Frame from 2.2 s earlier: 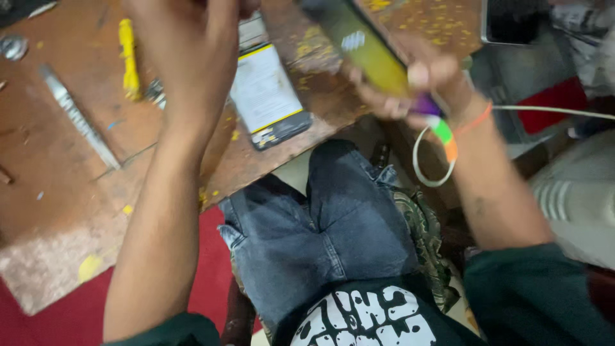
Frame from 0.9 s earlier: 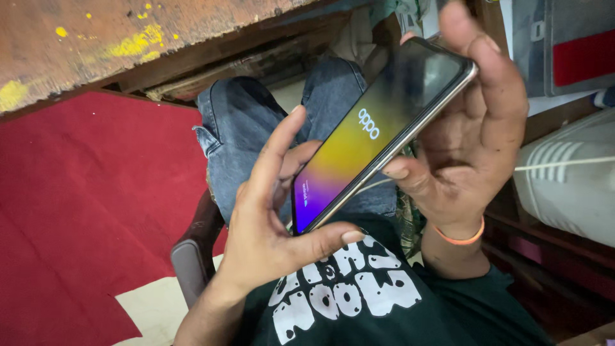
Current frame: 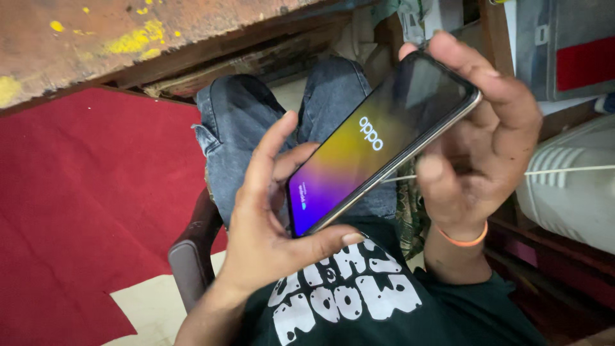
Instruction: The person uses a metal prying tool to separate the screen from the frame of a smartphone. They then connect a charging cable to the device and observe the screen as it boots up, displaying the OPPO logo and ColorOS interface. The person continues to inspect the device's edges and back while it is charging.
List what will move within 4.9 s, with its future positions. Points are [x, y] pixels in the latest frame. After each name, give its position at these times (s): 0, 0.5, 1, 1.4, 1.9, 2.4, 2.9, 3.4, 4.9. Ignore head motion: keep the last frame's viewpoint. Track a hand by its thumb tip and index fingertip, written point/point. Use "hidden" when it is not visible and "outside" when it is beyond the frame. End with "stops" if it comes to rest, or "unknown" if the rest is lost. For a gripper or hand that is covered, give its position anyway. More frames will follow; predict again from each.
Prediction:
blue OPPO smartphone: [379, 142] [368, 126] [367, 124] [361, 119] [351, 125] [325, 120] [315, 112] [326, 114] [339, 116]
left hand: [354, 241]/[289, 117] [368, 214]/[272, 131] [364, 196]/[274, 136] [345, 176]/[279, 143] [350, 186]/[268, 155] [342, 187]/[235, 137] [339, 187]/[225, 136] [342, 190]/[232, 134] [338, 181]/[243, 142]
right hand: [407, 171]/[489, 65] [393, 177]/[388, 133] [399, 170]/[386, 138] [393, 161]/[375, 148] [401, 150]/[390, 154] [400, 138]/[397, 129] [350, 153]/[369, 133] [358, 154]/[375, 138] [373, 160]/[376, 144]

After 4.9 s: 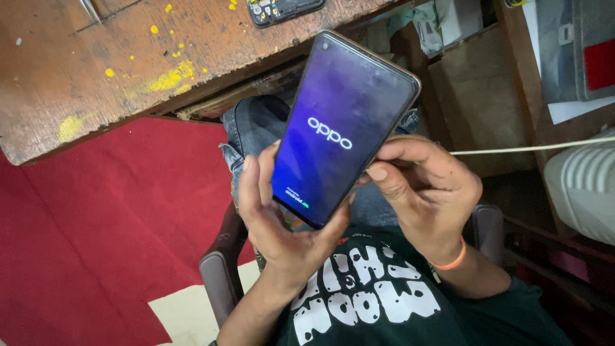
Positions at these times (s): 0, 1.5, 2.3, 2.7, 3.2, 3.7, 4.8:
left hand: [345, 190]/[250, 160] [333, 172]/[284, 165] [334, 166]/[271, 160] [330, 169]/[276, 160] [337, 186]/[269, 156] [334, 187]/[259, 151] [330, 178]/[269, 166]
right hand: [377, 169]/[380, 153] [389, 162]/[387, 159] [381, 161]/[376, 158] [383, 164]/[377, 161] [380, 169]/[376, 161] [379, 166]/[375, 163] [374, 159]/[366, 158]

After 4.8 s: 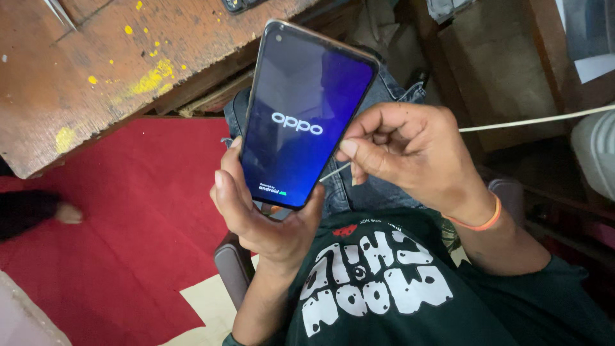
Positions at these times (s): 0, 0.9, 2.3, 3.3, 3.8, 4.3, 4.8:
blue OPPO smartphone: [304, 115] [308, 112] [314, 115] [330, 122] [364, 132] [366, 135] [373, 134]
left hand: [310, 170]/[220, 172] [317, 178]/[218, 149] [315, 172]/[222, 165] [339, 204]/[287, 129] [307, 180]/[296, 160] [312, 170]/[310, 160] [313, 166]/[309, 157]
right hand: [352, 147]/[346, 146] [354, 156]/[351, 146] [364, 145]/[360, 143] [346, 172]/[333, 80] [363, 150]/[356, 95] [358, 161]/[368, 98] [353, 161]/[377, 102]

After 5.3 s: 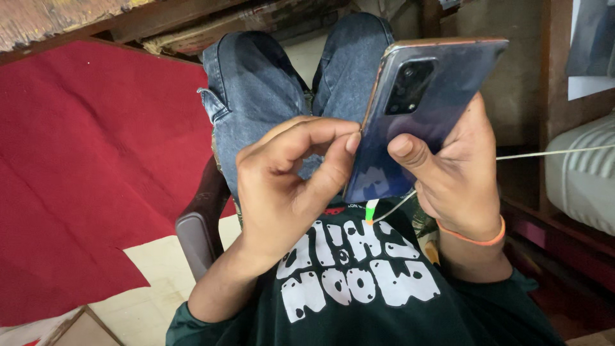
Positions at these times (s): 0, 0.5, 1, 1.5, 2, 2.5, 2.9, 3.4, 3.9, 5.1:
blue OPPO smartphone: [417, 117] [416, 120] [412, 120] [412, 117] [410, 118] [406, 118] [405, 118] [404, 118] [405, 118] [398, 108]
left hand: [353, 142]/[353, 131] [346, 140]/[346, 135] [350, 141]/[352, 134] [345, 137]/[341, 133] [346, 146]/[350, 132] [345, 146]/[345, 138] [341, 142]/[339, 137] [345, 141]/[350, 130] [344, 136]/[346, 131] [341, 131]/[344, 124]
right hand: [398, 142]/[423, 83] [391, 147]/[422, 86] [394, 143]/[418, 80] [389, 141]/[417, 82] [398, 138]/[412, 76] [391, 137]/[411, 78] [388, 139]/[411, 78] [393, 135]/[407, 77] [387, 139]/[411, 77] [379, 125]/[402, 76]

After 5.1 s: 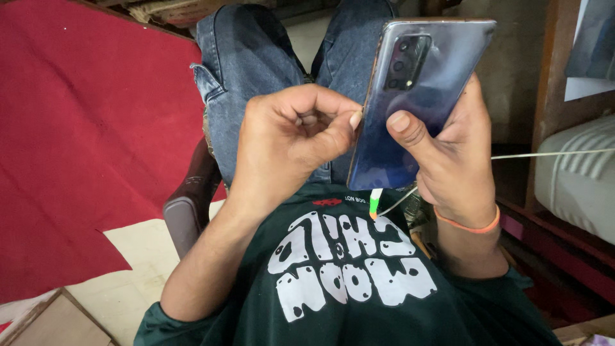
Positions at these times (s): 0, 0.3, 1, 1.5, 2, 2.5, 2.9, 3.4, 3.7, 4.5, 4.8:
blue OPPO smartphone: [415, 101] [413, 99] [412, 98] [407, 101] [407, 99] [406, 101] [401, 104] [402, 99] [400, 107] [433, 126] [454, 104]
left hand: [353, 122]/[357, 114] [355, 119]/[356, 111] [352, 121]/[357, 114] [353, 119]/[358, 116] [352, 116]/[348, 108] [348, 122]/[356, 112] [349, 124]/[350, 118] [347, 120]/[352, 113] [348, 121]/[350, 114] [395, 185]/[355, 84] [412, 204]/[346, 94]
right hand: [395, 117]/[421, 67] [397, 112]/[423, 60] [400, 110]/[415, 67] [396, 113]/[413, 67] [391, 110]/[414, 67] [395, 112]/[407, 65] [391, 114]/[405, 67] [392, 111]/[406, 64] [386, 118]/[404, 67] [496, 83]/[394, 99] [527, 72]/[397, 41]

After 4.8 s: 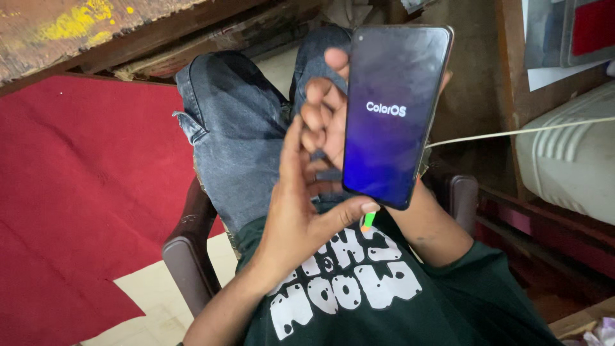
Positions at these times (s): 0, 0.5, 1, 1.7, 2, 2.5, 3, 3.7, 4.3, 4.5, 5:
blue OPPO smartphone: [392, 115] [362, 118] [344, 93] [352, 98] [373, 104] [392, 108] [378, 92] [347, 104] [337, 111] [340, 112] [332, 116]
left hand: [371, 208]/[300, 120] [373, 209]/[311, 129] [367, 182]/[294, 118] [372, 213]/[306, 114] [368, 232]/[322, 123] [336, 170]/[331, 147] [356, 169]/[345, 148] [319, 160]/[318, 156] [303, 145]/[301, 149] [310, 153]/[305, 153] [307, 159]/[297, 156]
right hand: [447, 79]/[332, 70] [395, 97]/[325, 57] [407, 102]/[338, 91] [420, 160]/[329, 80] [404, 182]/[374, 65] [369, 193]/[408, 89] [351, 184]/[405, 85] [322, 190]/[371, 105] [315, 185]/[359, 110] [318, 185]/[360, 114] [314, 193]/[354, 118]

